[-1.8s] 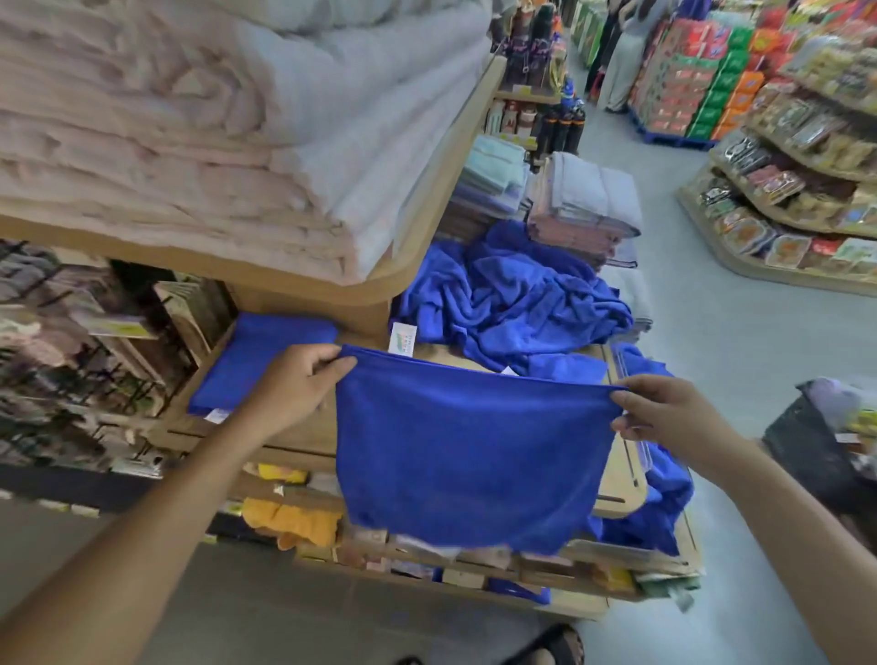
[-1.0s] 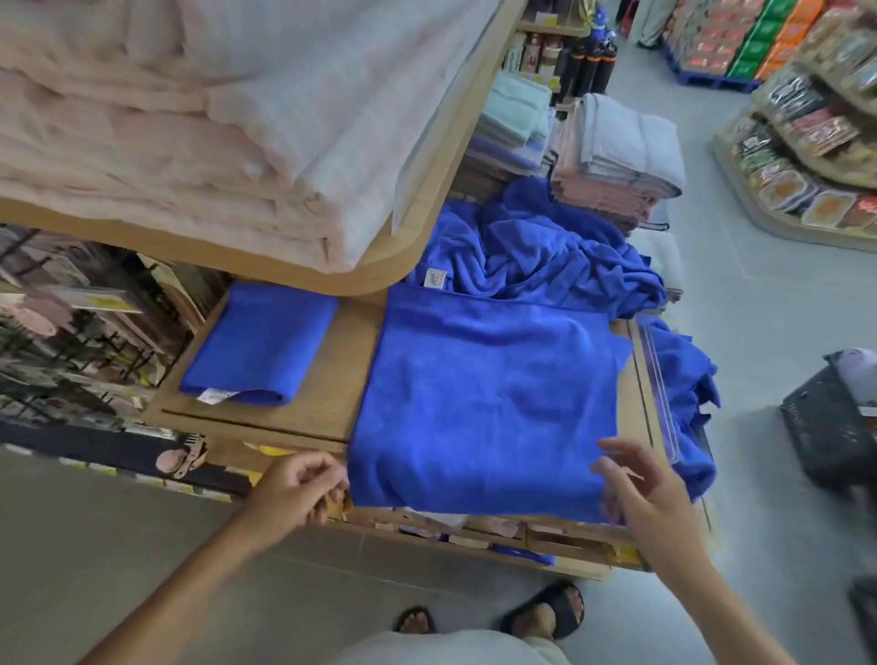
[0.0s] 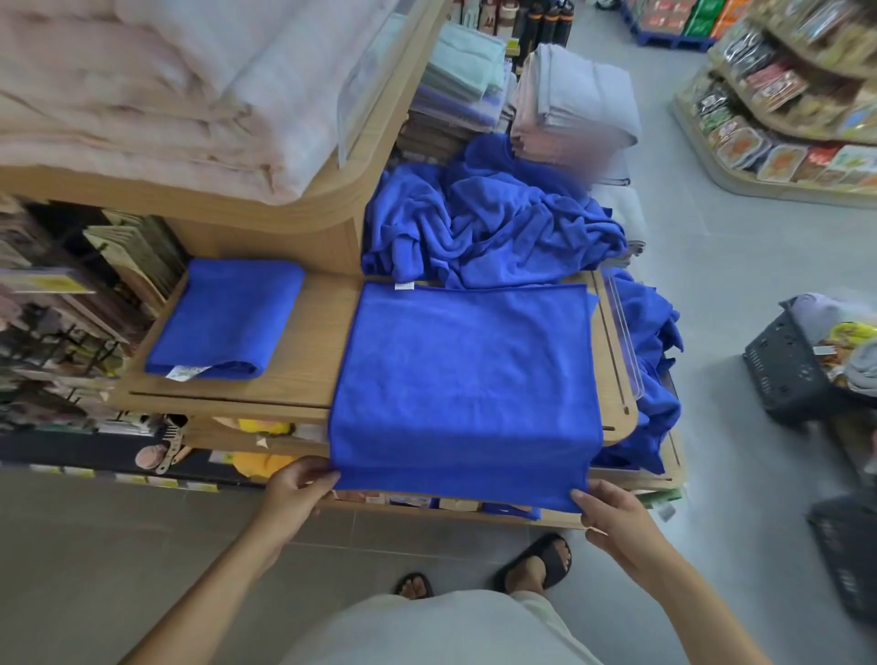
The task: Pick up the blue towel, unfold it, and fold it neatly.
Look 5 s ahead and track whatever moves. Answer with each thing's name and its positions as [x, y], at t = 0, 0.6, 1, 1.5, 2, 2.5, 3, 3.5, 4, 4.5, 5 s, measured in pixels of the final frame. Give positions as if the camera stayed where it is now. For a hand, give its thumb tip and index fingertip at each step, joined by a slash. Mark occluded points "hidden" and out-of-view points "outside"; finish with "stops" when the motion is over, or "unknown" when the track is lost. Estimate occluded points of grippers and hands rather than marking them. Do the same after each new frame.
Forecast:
blue towel with white tag: [469, 391] [468, 381] [467, 379] [472, 352] [473, 344] [468, 389] [468, 393] [470, 377] [456, 404] [479, 369] [470, 366]
left hand: [333, 474]/[336, 469] [363, 311]/[353, 311] [378, 294]/[366, 288] [346, 225]/[338, 222] [341, 218]/[334, 207] [324, 403]/[333, 399] [350, 334]/[350, 313] [337, 334]/[324, 324] [345, 344]/[347, 342] [384, 345]/[377, 302] [468, 392]/[437, 331]
right hand: [571, 496]/[567, 494] [588, 318]/[587, 303] [573, 299]/[586, 287] [592, 246]/[597, 244] [607, 230]/[606, 229] [617, 430]/[610, 414] [583, 353]/[586, 324] [613, 367]/[607, 360] [561, 353]/[558, 352] [561, 352]/[570, 346] [564, 357]/[562, 365]

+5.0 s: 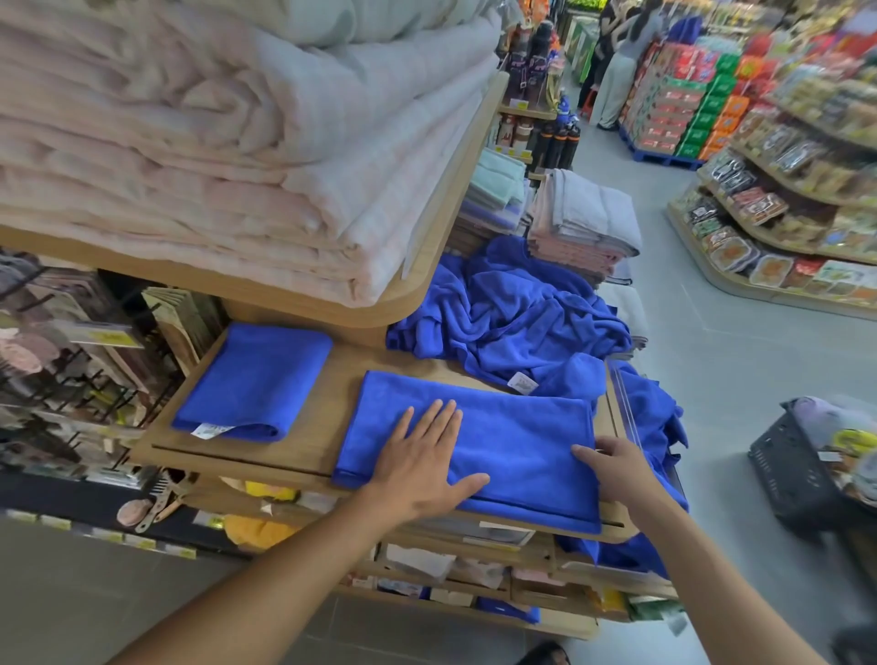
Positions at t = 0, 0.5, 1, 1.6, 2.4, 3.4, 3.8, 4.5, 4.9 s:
blue towel with white tag: [482, 447] [469, 434] [402, 445] [419, 427] [372, 392] [259, 361] [251, 370] stops
blue towel with white tag: hidden hidden hidden [556, 389] [556, 389] [556, 389] [556, 389] [462, 410] [454, 455]
left hand: [481, 474]/[453, 409] [472, 457]/[452, 407] [330, 397]/[349, 398] [384, 445]/[373, 400] [332, 395]/[332, 376] [209, 367]/[201, 337] [371, 393]/[388, 378] [447, 381]/[469, 397] [460, 469]/[476, 462]
right hand: [574, 446]/[572, 454] [512, 367]/[523, 371] [366, 381]/[374, 382] [444, 412]/[460, 428] [387, 375]/[388, 353] [289, 365]/[298, 356] [463, 377]/[454, 364] [468, 477]/[484, 475] [487, 383]/[483, 392]

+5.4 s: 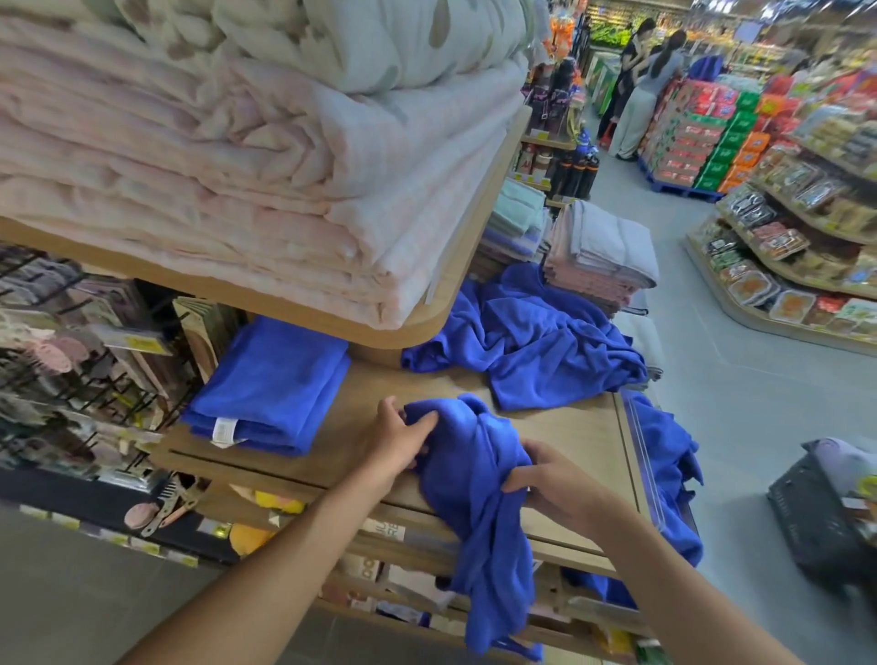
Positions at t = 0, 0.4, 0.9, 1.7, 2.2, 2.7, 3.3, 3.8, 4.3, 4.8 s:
blue towel with white tag: [480, 500] [499, 478] [536, 404] [529, 416] [558, 448] [562, 456] [576, 444] [583, 445] [572, 451] [573, 455]
left hand: [436, 416]/[407, 405] [427, 382]/[448, 374] [491, 306]/[479, 257] [453, 541]/[452, 568] [501, 564]/[522, 574] [480, 474]/[496, 460] [459, 449]/[463, 489] [501, 381]/[489, 380] [472, 432]/[460, 450] [464, 351]/[455, 362]
right hand: [507, 492]/[480, 463] [570, 425]/[566, 431] [613, 323]/[621, 307] [531, 445]/[542, 452] [665, 453]/[658, 449] [696, 464]/[693, 487] [559, 476]/[551, 483] [550, 495]/[551, 487] [560, 484]/[569, 503] [561, 484]/[563, 495]

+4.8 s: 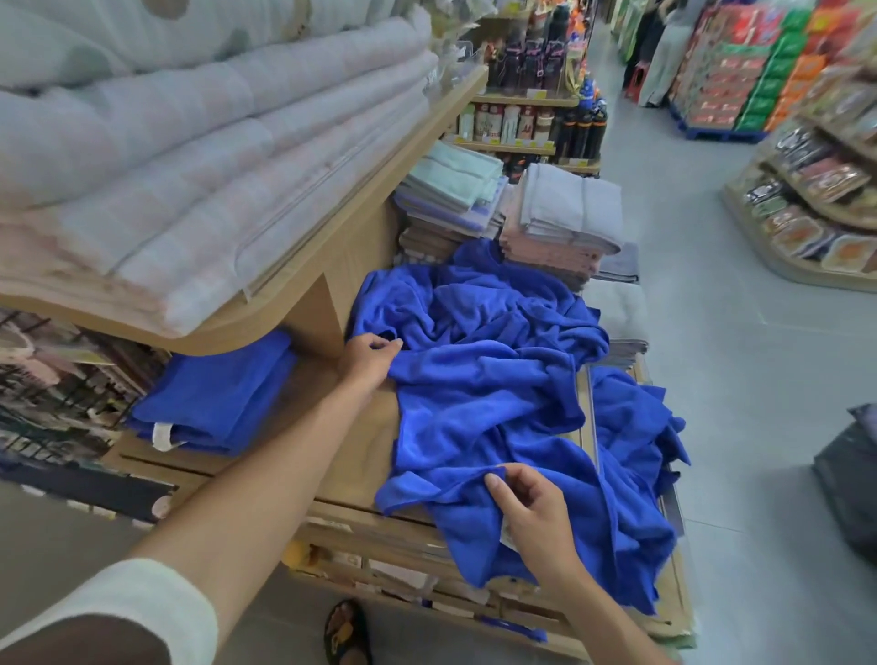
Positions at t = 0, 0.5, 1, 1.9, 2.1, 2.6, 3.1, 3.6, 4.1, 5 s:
blue towel with white tag: [500, 446] [498, 447] [497, 451] [455, 382] [434, 362] [466, 296] [474, 273] [487, 253] [439, 463] [426, 450]
left hand: [403, 340]/[394, 352] [381, 371]/[385, 378] [454, 340]/[459, 324] [481, 177]/[490, 184] [493, 92]/[502, 104] outside/[460, 0] outside outside [106, 304]/[129, 293] [318, 322]/[323, 320]
right hand: [487, 477]/[486, 488] [462, 489]/[446, 493] [455, 355]/[456, 349] [496, 251]/[488, 249] [518, 167]/[537, 189] [564, 212]/[621, 198] [636, 273]/[675, 277] [760, 208]/[738, 210] [709, 369]/[719, 369] [544, 349]/[544, 350]

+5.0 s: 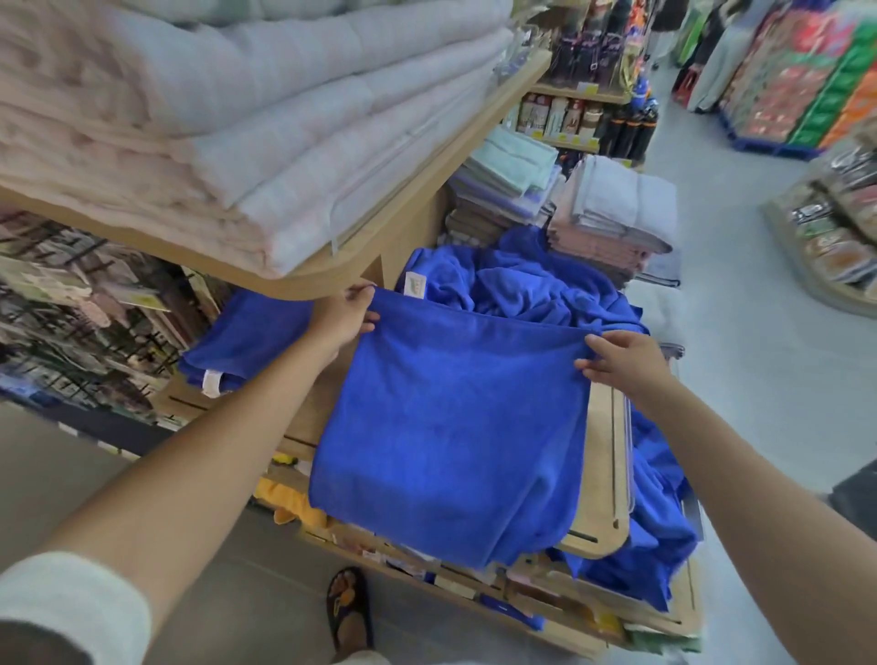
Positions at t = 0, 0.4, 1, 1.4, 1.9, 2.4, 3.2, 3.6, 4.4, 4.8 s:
blue towel with white tag: [459, 425] [455, 433] [456, 433] [455, 437] [456, 434] [455, 443] [458, 438] [461, 438] [485, 391] [484, 412]
left hand: [367, 290]/[371, 289] [330, 431]/[338, 433] [329, 484]/[339, 486] [326, 483]/[326, 483] [320, 492]/[324, 490] [322, 498]/[323, 492] [374, 356]/[362, 351] [394, 328]/[388, 329] [387, 263]/[387, 261] [361, 329]/[364, 321]
right hand: [586, 339]/[586, 340] [570, 416]/[567, 399] [520, 550]/[518, 566] [563, 579]/[555, 584] [526, 576]/[533, 572] [546, 578]/[560, 597] [566, 395]/[577, 384] [564, 368]/[569, 376] [607, 291]/[606, 297] [639, 384]/[634, 374]

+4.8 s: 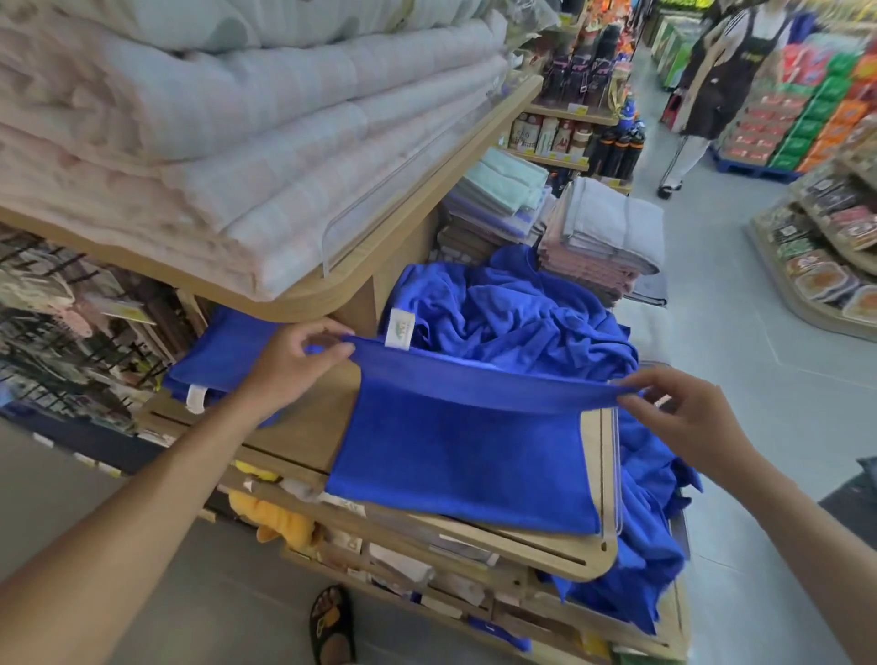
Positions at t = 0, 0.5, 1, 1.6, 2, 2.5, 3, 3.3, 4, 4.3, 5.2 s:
blue towel with white tag: [473, 432] [470, 456] [470, 456] [470, 456] [469, 452] [468, 454] [450, 437] [417, 447] [402, 437] [409, 435] [383, 413]
left hand: [350, 346]/[354, 338] [347, 467]/[359, 468] [429, 442]/[420, 415] [454, 465]/[440, 415] [475, 472]/[449, 415] [475, 473]/[448, 417] [471, 465]/[449, 414] [400, 415]/[393, 389] [354, 421]/[351, 383] [377, 403]/[369, 370] [350, 394]/[348, 383]
right hand: [626, 405]/[622, 396] [592, 497]/[590, 500] [499, 453]/[532, 414] [530, 443]/[583, 413] [555, 444]/[578, 421] [558, 428]/[570, 429] [518, 366]/[526, 373] [437, 349]/[459, 343] [422, 370]/[434, 376] [447, 409]/[472, 426] [386, 403]/[402, 373]

